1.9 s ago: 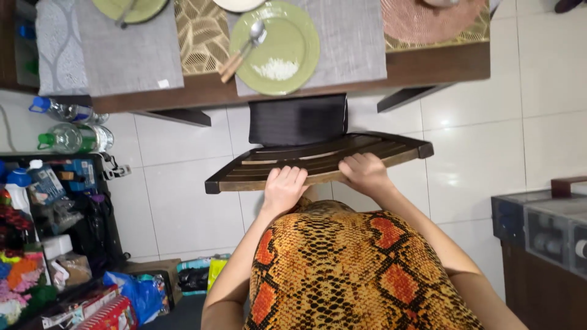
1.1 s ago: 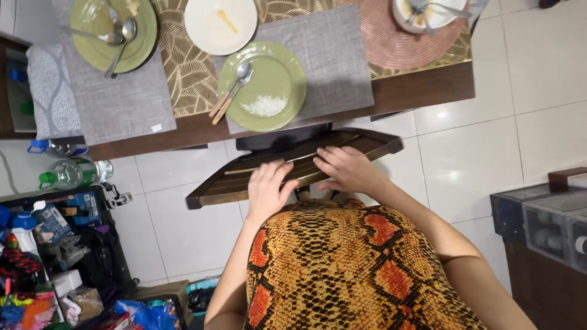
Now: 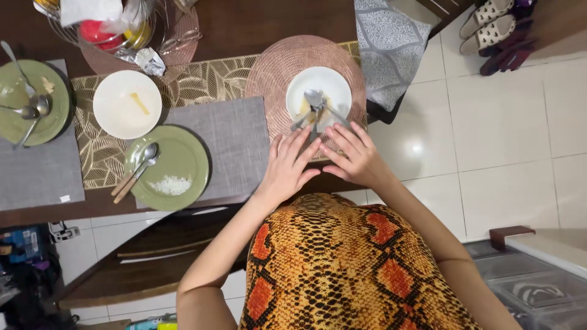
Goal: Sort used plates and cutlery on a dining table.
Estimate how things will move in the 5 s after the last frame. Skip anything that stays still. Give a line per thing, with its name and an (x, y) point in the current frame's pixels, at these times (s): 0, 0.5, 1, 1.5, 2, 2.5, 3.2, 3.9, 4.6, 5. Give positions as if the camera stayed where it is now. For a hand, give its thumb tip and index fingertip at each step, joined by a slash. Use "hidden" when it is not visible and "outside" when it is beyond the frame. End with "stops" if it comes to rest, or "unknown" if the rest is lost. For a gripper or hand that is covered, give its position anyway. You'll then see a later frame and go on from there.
white bowl with sauce: (318, 97) (318, 97) (325, 120) (307, 120) (272, 139) (279, 138) (275, 132) stops
metal spoon: (330, 109) (330, 109) (330, 109) (330, 109) (330, 109) (330, 109) (268, 128) (277, 124) (263, 117) (271, 132)
metal fork and spoon pair: (312, 112) (312, 112) (312, 112) (312, 112) (312, 112) (312, 112) (258, 140) (248, 145) (247, 149) (236, 149)
left hand: (319, 173)/(318, 139) (306, 128)/(297, 99) (298, 125)/(289, 110) (279, 136)/(267, 115) (248, 159)/(235, 144) (255, 154)/(242, 139) (267, 156)/(264, 147) (249, 163)/(251, 152) (246, 178)/(249, 158) (235, 182)/(238, 160)
right hand: (324, 169)/(321, 144) (328, 124)/(325, 98) (348, 103)/(347, 89) (326, 94)/(319, 84) (278, 117)/(275, 104) (280, 118)/(277, 104) (280, 137)/(285, 134) (297, 135)/(296, 135) (286, 126)/(278, 121) (292, 137)/(286, 131)

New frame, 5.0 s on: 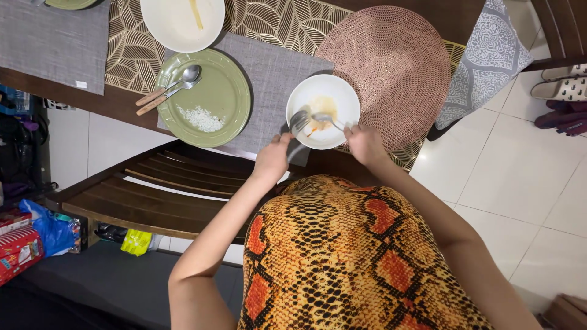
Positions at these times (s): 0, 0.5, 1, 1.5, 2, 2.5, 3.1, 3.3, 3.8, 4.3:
metal spoon: (332, 122) (344, 94) (348, 122) (355, 109) (345, 126) (350, 113) (339, 120) (323, 147) stops
metal fork and spoon pair: (295, 126) (298, 106) (314, 127) (318, 122) (307, 109) (309, 117) (313, 122) (318, 128) (311, 141) (303, 157)
left hand: (277, 156)/(289, 136) (288, 134)/(289, 116) (304, 145)/(304, 137) (305, 139)/(308, 130) (296, 130)/(298, 118) (299, 138)/(300, 128) (312, 149)/(311, 131) (314, 152)/(314, 140) (320, 166)/(321, 140) (286, 256)/(272, 244)
right hand: (351, 137)/(347, 128) (362, 116)/(357, 104) (361, 138)/(362, 139) (371, 131)/(366, 122) (359, 146)/(358, 145) (361, 128)/(360, 126) (349, 142)/(346, 131) (341, 141)/(339, 133) (324, 155)/(323, 138) (284, 259)/(278, 235)

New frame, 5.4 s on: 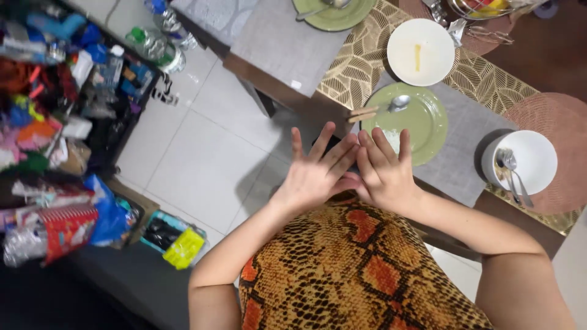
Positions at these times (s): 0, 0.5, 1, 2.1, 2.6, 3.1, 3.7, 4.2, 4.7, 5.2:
cream bowl with a yellow food strip: (420, 52) (420, 52) (420, 52) (420, 52) (453, 64) (423, 37) (337, 40) (347, 179) (415, 329) outside
left hand: (356, 185)/(357, 145) (331, 138)/(349, 102) (340, 113)/(366, 86) (440, 33)/(444, 19) (423, 37)/(426, 36) (384, 3)/(392, 2) outside (335, 99)/(361, 101) (395, 245)/(416, 231) (496, 286)/(507, 264)
right hand: (347, 174)/(360, 149) (328, 129)/(349, 110) (342, 107)/(369, 86) (506, 73)/(518, 67) (495, 84)/(476, 76) (468, 57)/(461, 48) (400, 84)/(404, 69) (400, 239)/(409, 212) outside outside

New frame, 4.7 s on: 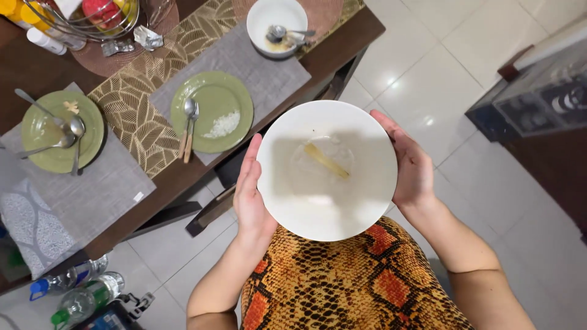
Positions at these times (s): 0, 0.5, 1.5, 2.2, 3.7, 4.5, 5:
cream bowl with a yellow food strip: (327, 171) (390, 82) outside (362, 13) (348, 3) stops
metal spoon: (291, 33) (291, 33) (291, 33) (291, 33) (291, 33) (305, 45) (316, 32)
metal fork and spoon pair: (285, 39) (285, 39) (285, 39) (285, 39) (285, 39) (298, 53) (293, 57)
left hand: (255, 161)/(259, 136) (328, 82)/(321, 65) outside (340, 14)/outside (314, 13)/(311, 12) (313, 51)/(304, 47) (299, 57)/(295, 49)
right hand: (398, 132)/(373, 115) (453, 24)/(419, 22) outside outside (323, 18)/(316, 11) (316, 39)/(321, 35) (329, 21)/(333, 19)

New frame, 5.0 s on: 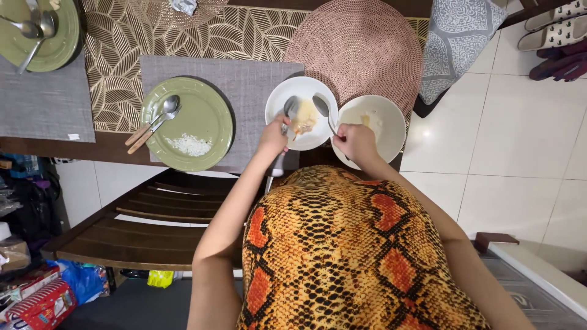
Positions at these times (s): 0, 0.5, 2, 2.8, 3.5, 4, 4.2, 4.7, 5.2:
metal spoon: (327, 117) (326, 120) (320, 105) (329, 106) (321, 124) (321, 114) (317, 124) stops
metal fork and spoon pair: (288, 117) (300, 125) (282, 124) (282, 128) (298, 130) (289, 129) (292, 126) (289, 131) (286, 122)
left hand: (283, 136)/(288, 123) (288, 142)/(293, 129) (267, 144)/(268, 137) (264, 134)/(264, 134) (283, 138)/(284, 137) (275, 135)/(274, 135) (275, 133)/(275, 133) (273, 138)/(274, 137) (273, 127)/(272, 125)
right hand: (334, 138)/(340, 138) (332, 140)/(336, 139) (336, 119)/(334, 115) (348, 119)/(343, 116) (340, 127)/(340, 128) (335, 121)/(337, 119) (334, 128)/(336, 129) (330, 129)/(334, 129) (329, 130)/(332, 129)

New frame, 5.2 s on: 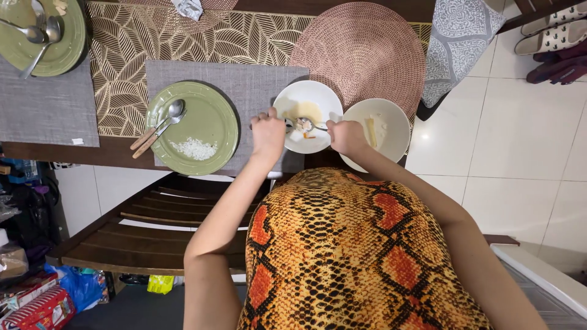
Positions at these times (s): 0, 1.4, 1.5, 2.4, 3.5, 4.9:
metal spoon: (315, 126) (358, 137) (369, 142) (387, 138) (388, 138) (341, 118)
metal fork and spoon pair: (286, 125) (319, 138) (330, 142) (355, 141) (362, 141) (297, 132)
left hand: (274, 129)/(273, 127) (296, 145)/(302, 142) (303, 150)/(314, 145) (333, 149)/(341, 145) (333, 154)/(342, 147) (277, 159)/(284, 145)
right hand: (329, 132)/(332, 131) (376, 149)/(380, 150) (387, 156)/(392, 158) (401, 156)/(402, 157) (401, 156)/(404, 155) (365, 137)/(359, 132)

